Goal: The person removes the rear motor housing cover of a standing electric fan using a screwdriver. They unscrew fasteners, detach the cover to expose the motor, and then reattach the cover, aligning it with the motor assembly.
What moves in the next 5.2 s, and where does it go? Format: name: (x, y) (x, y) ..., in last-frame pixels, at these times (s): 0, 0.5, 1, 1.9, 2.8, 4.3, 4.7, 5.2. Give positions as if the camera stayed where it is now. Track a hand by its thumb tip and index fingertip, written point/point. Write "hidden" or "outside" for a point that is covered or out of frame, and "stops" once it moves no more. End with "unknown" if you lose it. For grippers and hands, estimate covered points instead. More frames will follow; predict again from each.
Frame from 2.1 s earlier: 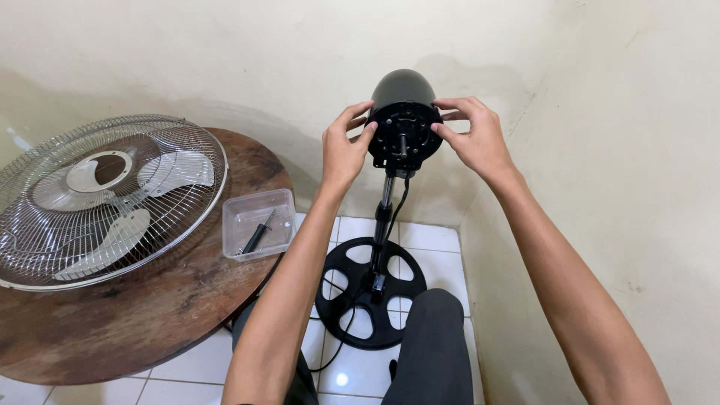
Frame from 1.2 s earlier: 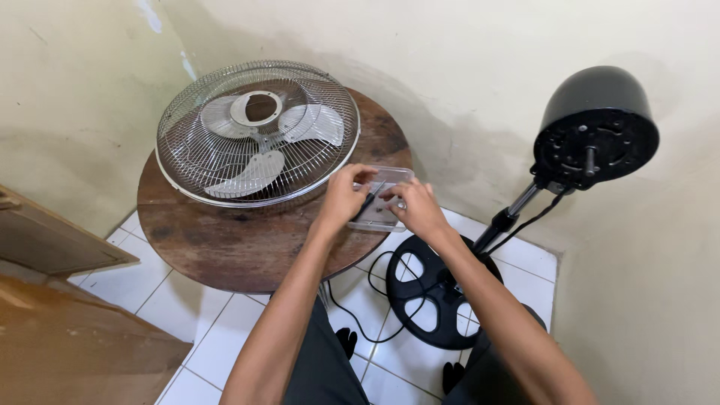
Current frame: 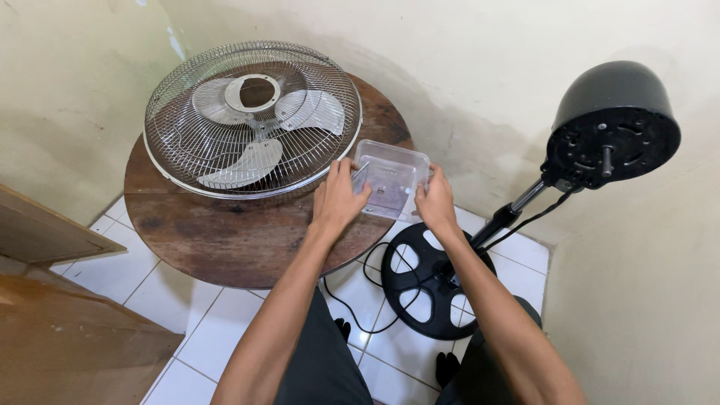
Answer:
black-handled screwdriver: (357, 173) (367, 177) (377, 176) (345, 187) (385, 177) (515, 223) (504, 220) (515, 209)
clear plastic container: (389, 181) (411, 172) (425, 173) (378, 193) (370, 198) stops
small metal screw: hidden hidden hidden (392, 182) (459, 170) (529, 194) (520, 192) (529, 181)
left hand: (362, 184)/(349, 164) (372, 175)/(367, 166) (383, 174)/(379, 162) (349, 189)/(342, 183) (390, 183)/(381, 169) (515, 222)/(535, 202) (507, 220)/(510, 201) (515, 224)/(526, 194)
right hand: (421, 186)/(430, 167) (430, 185)/(439, 162) (406, 202)/(394, 195) (396, 182)/(389, 179) (467, 173)/(459, 168) (542, 197)/(533, 185) (530, 200)/(523, 181) (535, 187)/(529, 177)

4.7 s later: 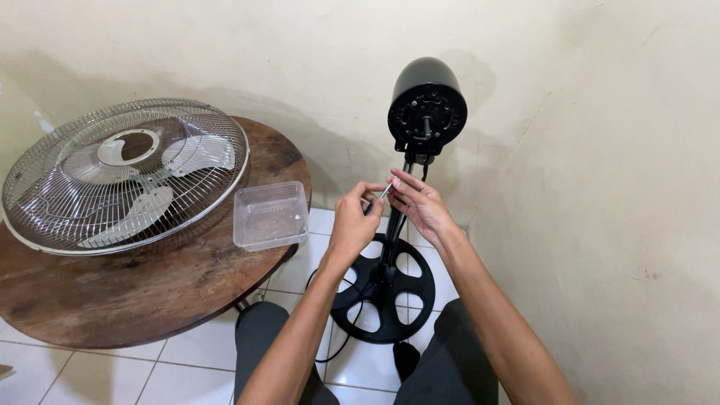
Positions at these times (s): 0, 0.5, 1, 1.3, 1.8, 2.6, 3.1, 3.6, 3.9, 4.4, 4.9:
black-handled screwdriver: (378, 199) (386, 190) (384, 185) (383, 187) (371, 176) (370, 158) (370, 154) (370, 151) (375, 153) (378, 149) (380, 148)
small metal screw: (393, 178) (400, 169) (400, 167) (400, 167) (391, 169) (387, 154) (390, 150) (388, 147) (394, 150) stops
left hand: (382, 199)/(381, 184) (391, 202)/(393, 176) (388, 189)/(390, 166) (384, 193)/(390, 168) (389, 177)/(383, 162) (386, 158)/(381, 155) (386, 154)/(383, 148) (386, 152)/(384, 145) (390, 153)/(385, 146) stops
right hand: (399, 181)/(394, 170) (404, 171)/(401, 166) (405, 173)/(402, 163) (406, 172)/(402, 162) (402, 169)/(393, 168) (411, 161)/(409, 152) (412, 152)/(399, 144) (402, 151)/(396, 143) (402, 152)/(395, 146) (400, 157)/(395, 153) (400, 158)/(395, 154)

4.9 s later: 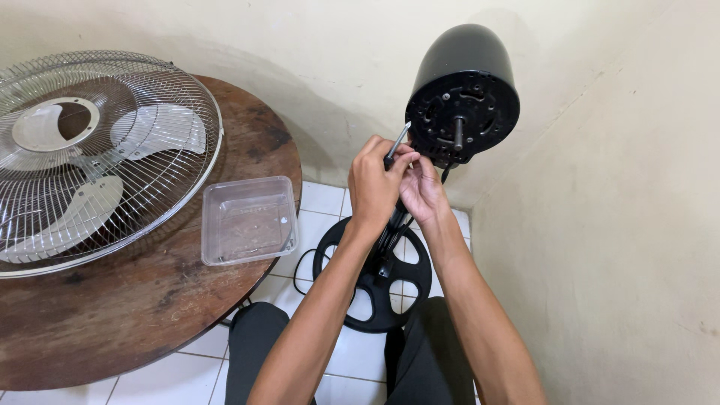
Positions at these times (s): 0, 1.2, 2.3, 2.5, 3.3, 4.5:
black-handled screwdriver: (395, 149) (385, 157) (381, 156) (383, 157) (329, 173) (251, 211)
small metal screw: (419, 155) (412, 159) (410, 156) (411, 156) (356, 170) hidden
left hand: (414, 154)/(404, 153) (413, 162)/(407, 156) (413, 161)/(408, 154) (416, 160)/(410, 154) (359, 171)/(354, 164) (250, 219)/(253, 205)
right hand: (415, 151)/(409, 144) (448, 150)/(417, 134) (449, 149)/(417, 142) (451, 148)/(415, 144) (374, 167)/(359, 165) (290, 212)/(277, 200)

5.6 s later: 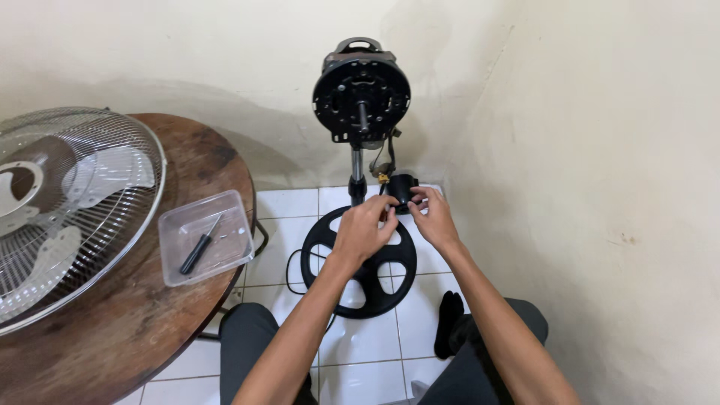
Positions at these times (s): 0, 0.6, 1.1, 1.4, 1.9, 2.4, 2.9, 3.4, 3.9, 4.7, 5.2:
black plastic motor cover: (402, 189) (402, 189) (402, 189) (416, 133) (441, 139) (466, 158) (507, 139) (598, 112) (652, 79) outside (647, 87)
left hand: (392, 212)/(394, 203) (405, 216)/(406, 196) (394, 203)/(379, 178) (409, 174)/(368, 155) (424, 157)/(386, 151) (430, 154)/(399, 154) (454, 157)/(416, 144) (511, 135)/(471, 99) (526, 120)/(499, 60) (556, 49)/(553, 5) (555, 87)/(552, 79)
right hand: (409, 203)/(413, 189) (414, 205)/(424, 180) (413, 196)/(422, 174) (421, 177)/(433, 147) (444, 161)/(451, 155) (460, 187)/(454, 183) (485, 164)/(502, 140) (522, 162)/(540, 132) (536, 142)/(555, 107) (644, 70)/(628, 46) (612, 145)/(562, 131)

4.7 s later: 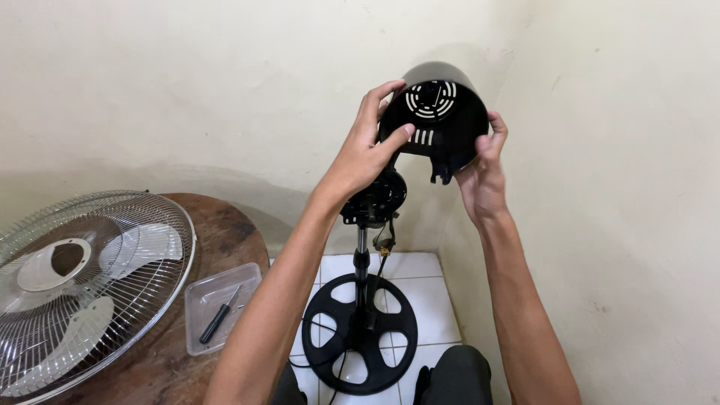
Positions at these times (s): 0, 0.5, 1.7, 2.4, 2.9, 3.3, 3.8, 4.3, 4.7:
black plastic motor cover: (435, 118) (454, 183) (443, 213) (437, 237) (415, 260) (415, 271) (424, 270) (425, 262) (415, 269)
standing fan with motor head: (375, 197) (375, 197) (363, 183) (356, 195) (352, 171) (349, 166) (347, 170) (352, 171) (355, 175)
left hand: (406, 125)/(396, 86) (425, 154)/(423, 146) (407, 172)/(393, 161) (338, 176)/(342, 147) (361, 248)/(339, 229) (376, 252)/(364, 250) (391, 256)/(379, 255) (379, 268)/(375, 249) (391, 275)/(390, 261)
right hand: (493, 132)/(485, 105) (510, 188)/(470, 176) (452, 255)/(478, 201) (440, 268)/(464, 209) (420, 298)/(438, 233) (423, 310)/(431, 243) (431, 309)/(442, 244) (427, 303)/(447, 238) (421, 310)/(431, 243)

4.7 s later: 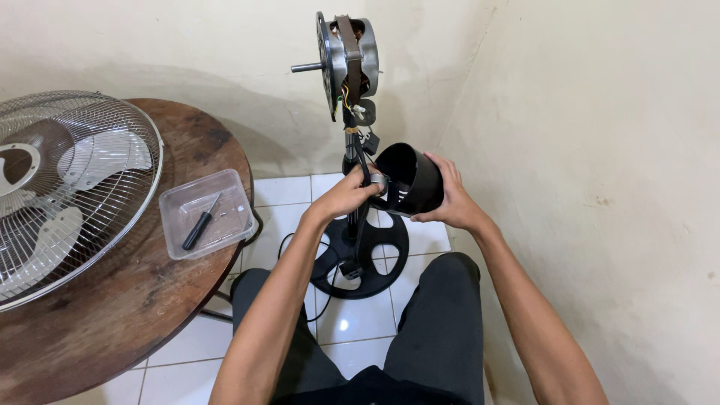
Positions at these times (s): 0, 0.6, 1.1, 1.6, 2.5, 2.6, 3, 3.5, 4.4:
black plastic motor cover: (408, 180) (413, 171) (410, 167) (409, 164) (399, 179) (399, 175) (397, 170) (396, 173) (385, 168)
left hand: (383, 188)/(382, 176) (379, 182)/(370, 172) (381, 159)/(383, 173) (366, 162)/(371, 155) (377, 159)/(391, 155) (376, 161)/(380, 159) (367, 151)/(344, 148) (382, 174)/(375, 164) (380, 208)/(363, 168)
right hand: (413, 221)/(425, 153) (421, 213)/(430, 141) (416, 212)/(427, 142) (421, 206)/(432, 138) (404, 216)/(408, 159) (404, 214)/(410, 156) (405, 212)/(414, 146) (398, 215)/(418, 151) (405, 150)/(401, 137)

